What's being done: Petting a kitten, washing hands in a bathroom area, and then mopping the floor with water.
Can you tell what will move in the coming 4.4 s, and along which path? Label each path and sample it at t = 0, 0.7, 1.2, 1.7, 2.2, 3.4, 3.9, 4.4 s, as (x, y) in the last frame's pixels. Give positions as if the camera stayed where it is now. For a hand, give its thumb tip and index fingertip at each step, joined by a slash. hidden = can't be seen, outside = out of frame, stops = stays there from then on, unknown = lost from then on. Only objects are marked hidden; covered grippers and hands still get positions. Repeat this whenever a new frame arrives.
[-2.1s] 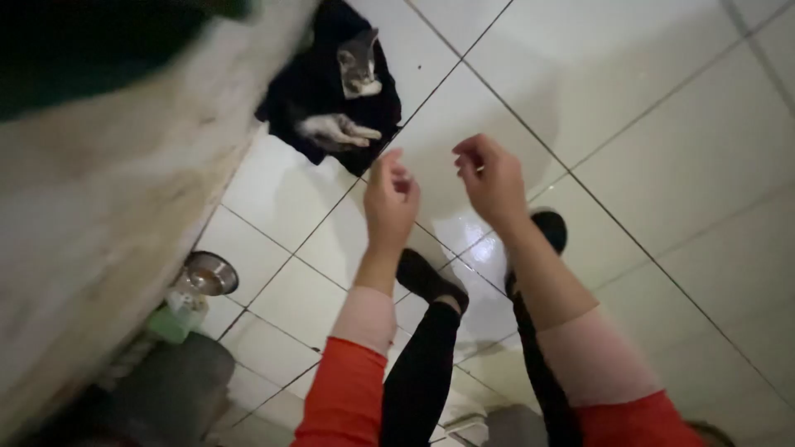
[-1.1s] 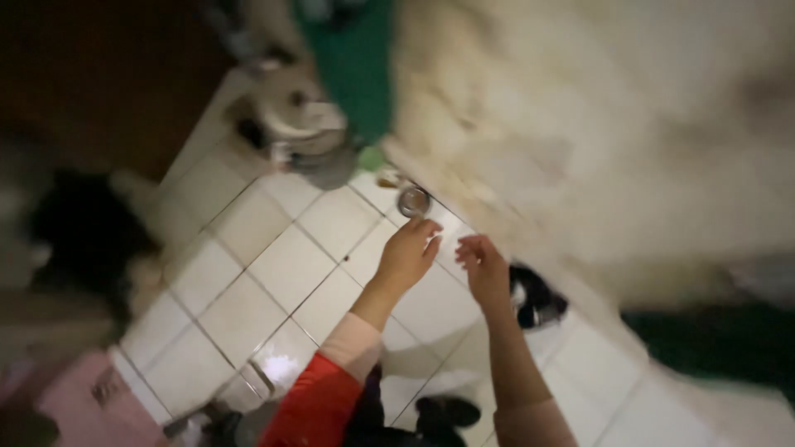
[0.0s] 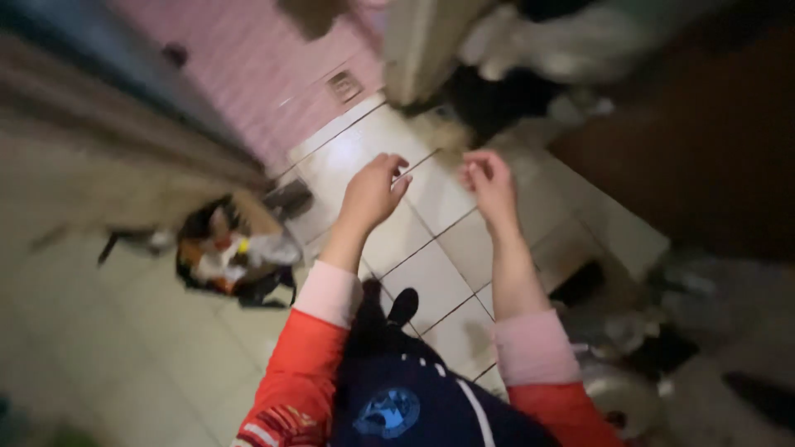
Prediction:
left hand: (408, 179)/(403, 167) (284, 29)/(279, 25) outside outside outside outside outside outside
right hand: (471, 164)/(466, 159) (339, 11)/(333, 11) outside outside outside outside outside outside

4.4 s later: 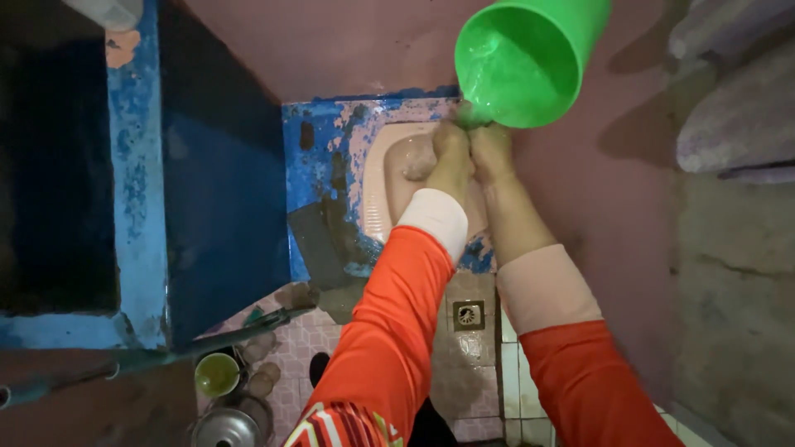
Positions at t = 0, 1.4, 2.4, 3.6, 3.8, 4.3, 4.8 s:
green plastic water dipper: (527, 62) outside outside hidden hidden hidden hidden
teal flat mop: (168, 355) (168, 355) hidden outside outside outside outside
left hand: (444, 95)/(457, 98) (390, 97)/(372, 80) (155, 302)/(173, 315) outside outside outside outside
right hand: (459, 121)/(469, 105) (371, 97)/(381, 63) (234, 285)/(231, 300) outside outside outside outside

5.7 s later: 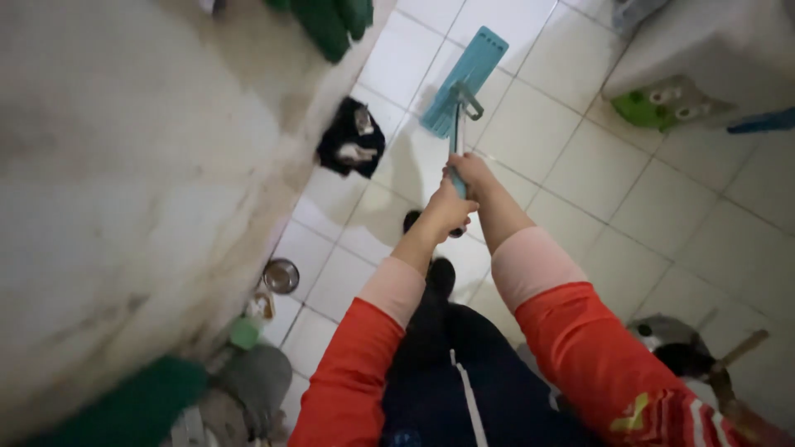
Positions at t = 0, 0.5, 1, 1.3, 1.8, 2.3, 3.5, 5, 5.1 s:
teal flat mop: (457, 130) (447, 19) outside outside (504, 16) (511, 70) (409, 86) (411, 223) (408, 212)
left hand: (475, 203)/(458, 171) (458, 78)/(440, 51) outside (494, 13)/outside (461, 65)/(471, 40) (464, 103)/(479, 89) (410, 158)/(396, 161) (374, 302)/(366, 285) (369, 289)/(363, 275)
right hand: (450, 156)/(450, 158) (432, 61)/(434, 62) outside outside/(496, 1) (481, 51)/(487, 55) (496, 92)/(489, 92) (401, 126)/(422, 112) (388, 250)/(411, 245) (382, 238)/(408, 229)

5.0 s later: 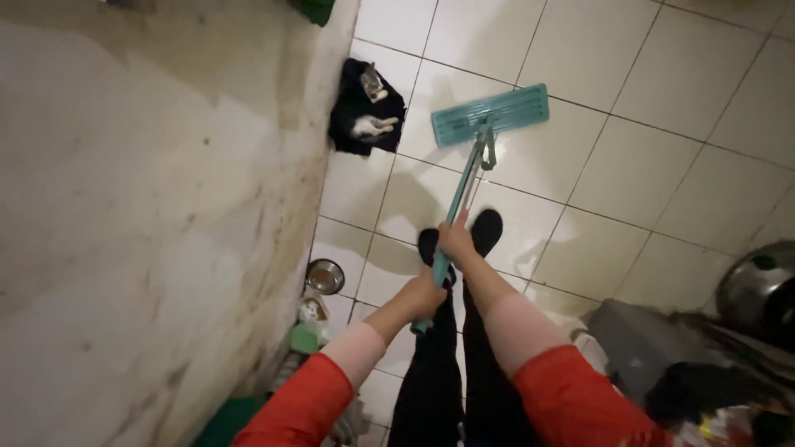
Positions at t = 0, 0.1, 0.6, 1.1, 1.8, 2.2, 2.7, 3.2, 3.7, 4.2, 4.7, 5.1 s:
teal flat mop: (466, 186) (461, 176) (444, 138) (551, 177) (438, 185) (458, 223) (538, 275) (474, 173) (550, 237) (476, 108) (593, 124) (607, 215)
left hand: (442, 291)/(428, 272) (436, 281)/(425, 264) (427, 230)/(419, 232) (503, 251)/(489, 239) (438, 284)/(427, 285) (450, 323)/(439, 320) (480, 359)/(471, 350) (451, 264)/(446, 269) (468, 286)/(464, 276) (445, 211)/(435, 215) (516, 194)/(502, 182) (511, 223)/(510, 206)
right hand: (444, 224)/(468, 211) (435, 212)/(463, 195) (420, 177)/(441, 153) (519, 201)/(541, 193) (421, 229)/(441, 201) (438, 259)/(453, 235) (492, 302)/(519, 290) (438, 211)/(461, 186) (509, 248)/(518, 245) (438, 158)/(467, 139) (546, 154)/(564, 149) (562, 210)/(565, 213)

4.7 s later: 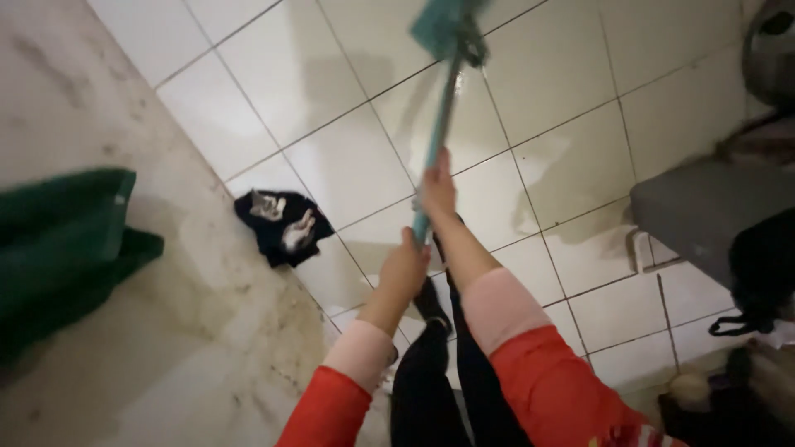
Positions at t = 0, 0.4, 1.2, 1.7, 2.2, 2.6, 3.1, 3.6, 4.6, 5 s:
teal flat mop: (443, 114) (533, 174) (602, 160) (554, 190) (591, 217) (596, 230) (541, 245) (497, 219) (507, 299) (499, 287)
left hand: (425, 244)/(408, 240) (447, 263)/(436, 246) (517, 233)/(501, 216) (439, 259)/(432, 237) (520, 287)/(509, 284) (545, 304)/(533, 304) (463, 317)/(448, 315) (423, 321)/(408, 316) (438, 359)/(422, 360) (441, 368)/(425, 362)
right hand: (432, 169)/(446, 145) (489, 201)/(498, 195) (554, 175)/(569, 176) (498, 204)/(502, 205) (525, 223)/(555, 225) (525, 232)/(544, 234) (469, 245)/(498, 248) (443, 231)/(469, 226) (457, 290)/(474, 286) (451, 281)/(465, 275)

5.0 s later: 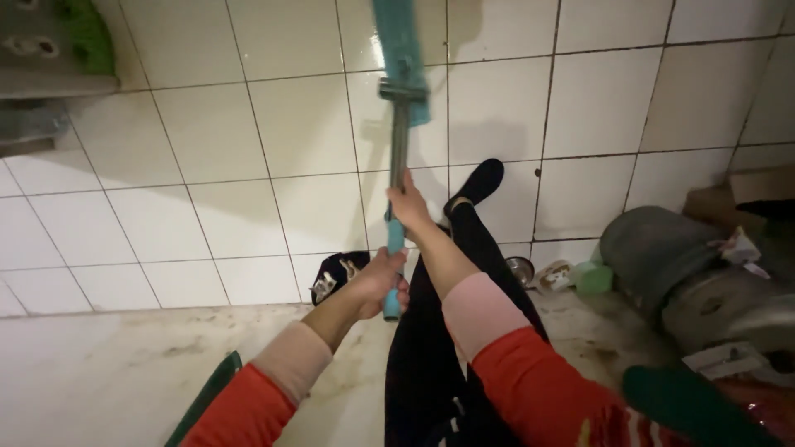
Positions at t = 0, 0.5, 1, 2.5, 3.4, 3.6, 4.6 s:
teal flat mop: (399, 149) (521, 112) (535, 106) outside outside outside outside
left hand: (405, 248)/(401, 256) (495, 189)/(490, 203) (504, 195)/(499, 212) (684, 2)/outside outside outside outside
right hand: (388, 187)/(406, 167) (495, 142)/(513, 128) (496, 143)/(515, 129) outside outside (774, 60)/(771, 62) outside

